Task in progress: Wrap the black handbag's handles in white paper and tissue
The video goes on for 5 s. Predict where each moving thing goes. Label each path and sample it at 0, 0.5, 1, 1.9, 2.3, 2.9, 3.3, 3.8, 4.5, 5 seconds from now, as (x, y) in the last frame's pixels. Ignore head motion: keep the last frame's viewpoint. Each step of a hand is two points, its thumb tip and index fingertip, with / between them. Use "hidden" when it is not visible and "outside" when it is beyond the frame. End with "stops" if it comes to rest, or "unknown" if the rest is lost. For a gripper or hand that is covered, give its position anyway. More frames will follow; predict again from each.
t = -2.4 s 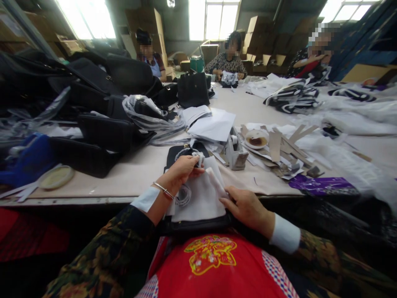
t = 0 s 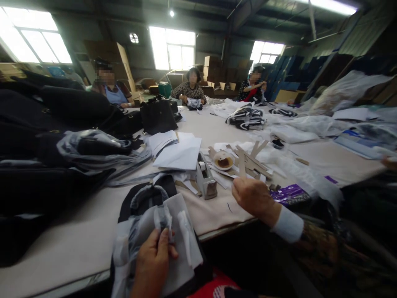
black handbag with wrapped straps: (158, 240) (156, 250) (156, 249) (155, 254) (156, 249) (159, 248) (157, 251) (146, 258) (143, 264) (145, 266)
white and brown paper strip: (242, 166) (216, 235) (224, 239) (225, 239) outside (183, 245) (173, 227) (189, 242) (183, 241) (183, 234)
left hand: (168, 230)/(172, 237) (167, 232)/(172, 237) (168, 230)/(173, 236) (163, 230)/(170, 238) (161, 228)/(165, 235) (161, 226)/(163, 231) (162, 228)/(165, 234) (161, 231)/(168, 239) (159, 235)/(165, 233) (158, 241)/(147, 232)
right hand: (233, 185)/(235, 188) (220, 220)/(214, 208) (231, 227)/(234, 226) (193, 222)/(187, 216) outside (189, 250)/(190, 257) (172, 229)/(179, 231) (158, 231)/(164, 236) (145, 237)/(154, 230) (152, 224)/(157, 223)

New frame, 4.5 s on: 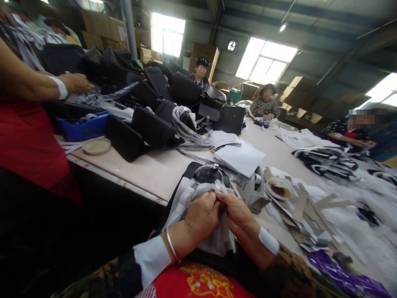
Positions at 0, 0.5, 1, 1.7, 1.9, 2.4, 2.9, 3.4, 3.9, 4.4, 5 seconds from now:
black handbag with wrapped straps: (202, 210) (204, 212) (205, 217) (210, 212) (212, 212) (213, 210) (213, 212) (210, 209) (212, 209) (204, 208) (203, 208)
white tissue-wrapped strap roll: (230, 232) (230, 232) (230, 232) (230, 232) (230, 232) (230, 232) (230, 232) (229, 229) (240, 225) (227, 215) (228, 214)
white and brown paper strip: (223, 220) (227, 216) (231, 222) (230, 215) (233, 205) (227, 203) (225, 200) (242, 202) (251, 211) (244, 215) (247, 215)
left hand: (217, 201)/(218, 203) (218, 204)/(213, 193) (225, 203)/(217, 195) (224, 199)/(216, 212) (224, 199)/(219, 211) (230, 198)/(221, 205) (227, 197)/(223, 205) (227, 195)/(224, 202) (229, 204)/(227, 214) (223, 214)/(227, 227) (233, 207)/(228, 215)
right hand: (215, 194)/(216, 195) (220, 190)/(218, 192) (221, 191)/(218, 195) (230, 216)/(231, 219) (233, 208)/(237, 217) (227, 208)/(229, 201) (227, 205)/(226, 198) (226, 223)/(230, 225) (243, 231)/(236, 233) (230, 210)/(227, 222) (239, 218)/(234, 217)

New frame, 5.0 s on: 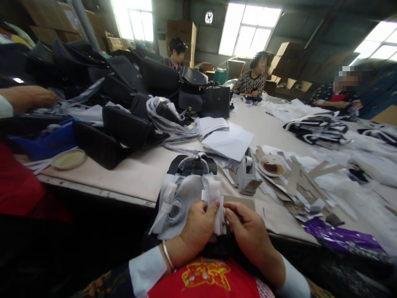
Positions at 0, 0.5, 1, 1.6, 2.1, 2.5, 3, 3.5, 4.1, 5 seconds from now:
white tissue-wrapped strap roll: (216, 207) (218, 214) (216, 221) (214, 209) (218, 223) (217, 225) (217, 226) (217, 227) (217, 226) (215, 225)
white and brown paper strip: (236, 204) (209, 195) (216, 199) (225, 204) (206, 206) (203, 205) (202, 205) (201, 205) (202, 205) (206, 209)
left hand: (220, 199)/(218, 207) (217, 204)/(217, 205) (214, 206)/(215, 207) (215, 205)/(216, 213) (209, 210)/(212, 209) (213, 208)/(214, 210) (213, 211)/(213, 206) (214, 213)/(214, 208) (212, 209)/(213, 210) (212, 210)/(211, 216)
right hand: (227, 209)/(223, 208) (218, 196)/(206, 195) (200, 212)/(206, 213) (235, 203)/(224, 207) (210, 204)/(210, 207) (204, 203)/(206, 209) (208, 203)/(208, 205) (203, 206)/(208, 206) (206, 204)/(212, 208) (214, 218)/(207, 211)

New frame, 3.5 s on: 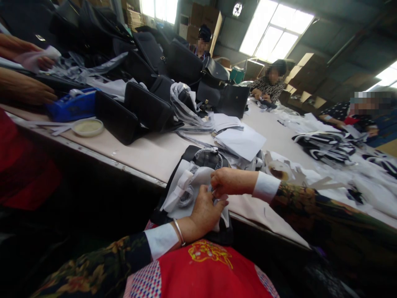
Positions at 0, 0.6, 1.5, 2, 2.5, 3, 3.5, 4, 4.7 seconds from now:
black handbag with wrapped straps: (198, 195) (199, 196) (199, 194) (204, 192) stops
white tissue-wrapped strap roll: (223, 215) (223, 214) (222, 212) (220, 207) (224, 204) (222, 203) stops
white and brown paper strip: (213, 192) (214, 192) (217, 197) (219, 194) (222, 193) (219, 192) (218, 193) (215, 190) (217, 190)
left hand: (224, 201)/(224, 197) (222, 198)/(223, 199) (222, 198)/(220, 204) (221, 194)/(220, 202) (221, 194)/(223, 198) (221, 192)/(223, 199) (222, 196)/(223, 200) (222, 193)/(223, 198) (223, 192)/(222, 197)
right hand: (215, 193)/(221, 193) (219, 192)/(224, 196) (225, 205)/(219, 198) (230, 198)/(222, 193) (229, 194)/(228, 203) (222, 193)/(228, 197) (223, 197)/(227, 201) (218, 190)/(221, 195) (220, 197)/(212, 188)

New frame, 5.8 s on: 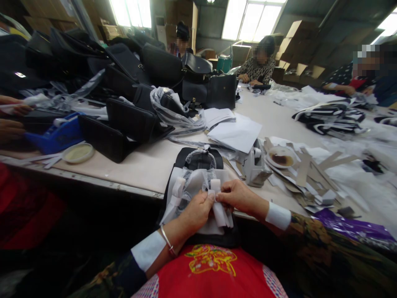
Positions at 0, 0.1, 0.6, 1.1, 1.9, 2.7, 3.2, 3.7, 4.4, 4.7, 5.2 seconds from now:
left hand: (217, 194)/(221, 204) (217, 193)/(221, 204) (218, 195)/(220, 205) (220, 196)/(221, 201) (218, 196)/(218, 200) (218, 197)/(220, 200) (217, 199)/(216, 204) (217, 200)/(216, 203) (222, 199)/(226, 200) (221, 199)/(226, 199) (226, 199)/(227, 199)
right hand: (216, 198)/(222, 202) (216, 197)/(222, 202) (214, 198)/(222, 202) (214, 195)/(220, 200) (263, 163)/(266, 167) (238, 196)/(242, 205) (216, 195)/(230, 204) (223, 200)/(230, 208) (223, 194)/(226, 195) (224, 194)/(223, 195) (221, 191)/(223, 197)

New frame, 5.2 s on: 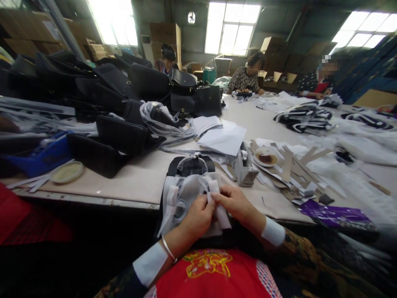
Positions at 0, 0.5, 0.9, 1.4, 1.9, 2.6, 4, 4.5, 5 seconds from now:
black handbag with wrapped straps: (195, 201) (196, 204) (196, 205) (196, 203) (195, 205) (193, 202) (188, 199) (182, 182) (193, 209)
left hand: (218, 202)/(220, 202) (207, 197)/(204, 188) (198, 198)/(196, 186) (177, 202)/(175, 203) (167, 180)/(166, 182) (170, 181)/(168, 186) (163, 190)/(164, 191) unknown
right hand: (213, 195)/(216, 201) (214, 193)/(215, 203) (220, 198)/(219, 197) (220, 205)/(221, 199) (221, 188)/(220, 181) (213, 179)/(213, 177) (188, 209)/(178, 198) (156, 206)/(149, 195) (208, 222)/(198, 218)

